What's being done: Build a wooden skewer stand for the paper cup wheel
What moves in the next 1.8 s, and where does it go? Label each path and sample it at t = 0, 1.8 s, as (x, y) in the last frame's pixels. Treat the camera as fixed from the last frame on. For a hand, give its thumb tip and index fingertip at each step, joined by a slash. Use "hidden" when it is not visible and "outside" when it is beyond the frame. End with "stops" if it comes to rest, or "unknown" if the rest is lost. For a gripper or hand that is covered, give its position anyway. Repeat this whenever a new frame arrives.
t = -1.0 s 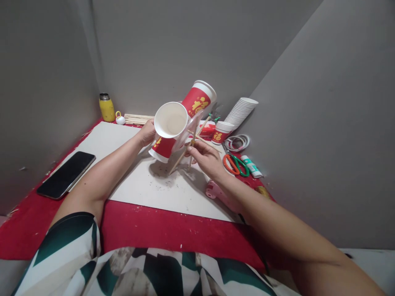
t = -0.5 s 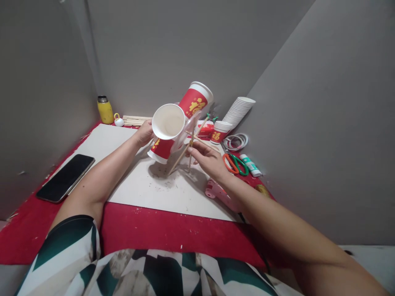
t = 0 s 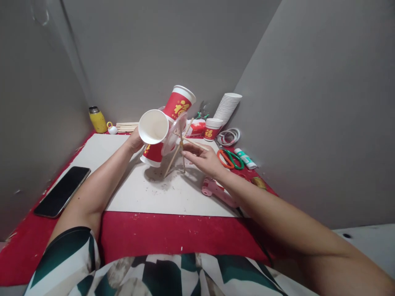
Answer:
right hand: (182, 153)/(179, 149) (176, 143)/(175, 148)

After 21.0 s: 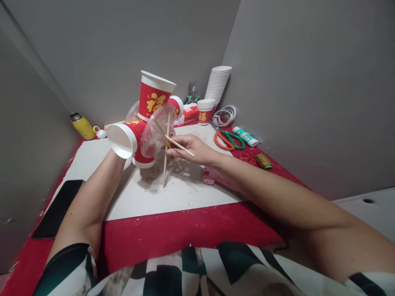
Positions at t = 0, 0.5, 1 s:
wooden skewer tripod stand: (169, 145) (170, 137) (174, 132)
right hand: (166, 154)/(170, 155) (167, 143)/(164, 146) (169, 132)/(164, 137)

